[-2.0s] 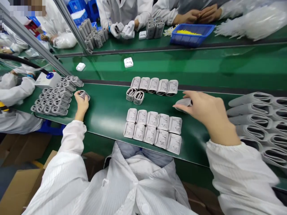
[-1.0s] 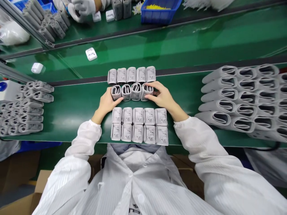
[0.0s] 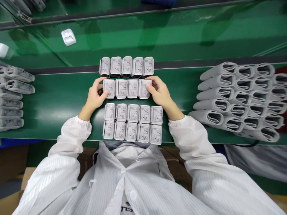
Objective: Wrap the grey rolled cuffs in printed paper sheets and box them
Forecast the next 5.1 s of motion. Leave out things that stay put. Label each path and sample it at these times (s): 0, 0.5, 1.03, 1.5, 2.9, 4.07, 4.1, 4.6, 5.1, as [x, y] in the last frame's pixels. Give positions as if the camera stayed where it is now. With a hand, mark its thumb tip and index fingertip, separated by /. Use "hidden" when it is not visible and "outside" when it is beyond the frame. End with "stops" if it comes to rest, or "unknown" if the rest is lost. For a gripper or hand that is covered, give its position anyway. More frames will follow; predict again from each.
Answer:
grey rolled cuff: [109, 89] [107, 89] [107, 89] [110, 87] [110, 81] stops
grey rolled cuff: [122, 89] [120, 89] [120, 89] [121, 88] [121, 82] stops
grey rolled cuff: [133, 89] [133, 88] [133, 88] [132, 88] [133, 82] stops
grey rolled cuff: [144, 89] [145, 88] [145, 88] [144, 89] [145, 82] stops
row of five grey printed cuffs: [133, 113] [133, 113] [133, 113] [133, 113] [133, 113] [128, 99] stops
left hand: [108, 91]/[106, 79] [104, 92]/[104, 78] [104, 92]/[104, 79] [109, 91]/[106, 78] [107, 96]/[105, 90] [99, 85]/[99, 95] [98, 85]/[99, 95] [95, 87]/[100, 95] [96, 86]/[100, 96]
right hand: [146, 86]/[144, 81] [147, 85]/[144, 81] [147, 85]/[144, 81] [150, 83]/[143, 81] [155, 81]/[158, 73] [149, 89]/[157, 95] [150, 88]/[157, 95] stops

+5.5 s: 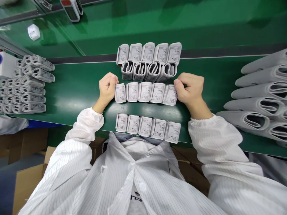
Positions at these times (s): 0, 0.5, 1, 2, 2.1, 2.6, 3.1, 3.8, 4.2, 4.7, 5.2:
left hand: [112, 76]/[117, 85] [113, 75]/[116, 86] [113, 76]/[114, 87] [113, 75]/[115, 87] [113, 75]/[115, 87] [114, 75]/[114, 86] [107, 75]/[111, 86] stops

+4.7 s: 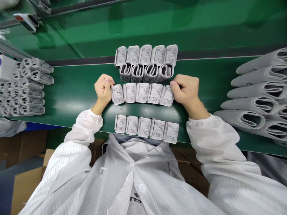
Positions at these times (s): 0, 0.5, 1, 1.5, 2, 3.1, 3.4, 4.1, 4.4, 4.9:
left hand: [105, 78]/[110, 88] [106, 78]/[111, 88] [106, 78]/[111, 87] [112, 76]/[113, 87] [116, 77]/[116, 87] stops
right hand: [169, 81]/[177, 90] [169, 81]/[177, 90] [168, 82]/[178, 90] [169, 81]/[178, 89] [169, 80]/[179, 88] [168, 81]/[179, 89] [169, 80]/[179, 88] [171, 81]/[173, 89] [173, 82]/[172, 89] [169, 80]/[174, 90]

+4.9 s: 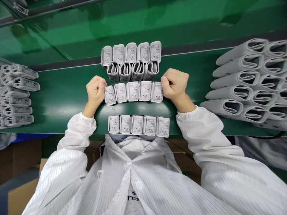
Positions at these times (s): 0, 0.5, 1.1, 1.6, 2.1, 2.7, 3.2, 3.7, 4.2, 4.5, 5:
left hand: [102, 79]/[105, 89] [102, 79]/[105, 89] [101, 79]/[104, 89] [102, 79]/[104, 89] [102, 79]/[104, 89] [102, 79]/[104, 89] [102, 79]/[105, 89] [102, 79]/[104, 89] [102, 79]/[104, 89] [101, 79]/[105, 89] [92, 77]/[97, 88]
right hand: [156, 77]/[162, 86] [159, 78]/[163, 86] [158, 77]/[160, 85] [160, 77]/[160, 85] [158, 77]/[158, 84] [157, 76]/[157, 83] [159, 78]/[162, 86] [158, 78]/[160, 85] [157, 77]/[162, 85] [158, 77]/[161, 85] [159, 74]/[158, 82]

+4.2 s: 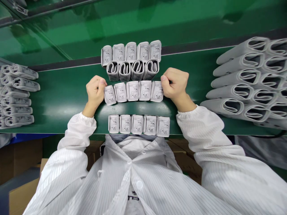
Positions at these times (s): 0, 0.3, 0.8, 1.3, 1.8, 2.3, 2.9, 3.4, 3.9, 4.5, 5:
left hand: [101, 79]/[104, 89] [101, 79]/[105, 88] [92, 77]/[97, 88] [85, 76]/[94, 87] [82, 76]/[92, 86] [91, 76]/[97, 88] [93, 77]/[97, 88] [92, 75]/[98, 87] stops
right hand: [157, 76]/[163, 85] [158, 76]/[161, 84] [159, 73]/[158, 82] [160, 75]/[160, 83] [158, 75]/[159, 82] [158, 74]/[156, 81] [156, 76]/[159, 83] [157, 76]/[159, 83] stops

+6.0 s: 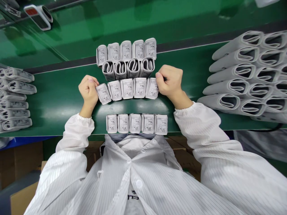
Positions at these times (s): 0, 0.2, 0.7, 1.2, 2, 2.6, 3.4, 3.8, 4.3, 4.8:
left hand: [88, 76]/[95, 88] [89, 76]/[95, 88] [89, 76]/[97, 89] [89, 77]/[95, 88] [89, 76]/[95, 88] [90, 77]/[96, 88] [90, 76]/[96, 89] [77, 74]/[88, 87] [68, 75]/[82, 87] [87, 76]/[92, 88]

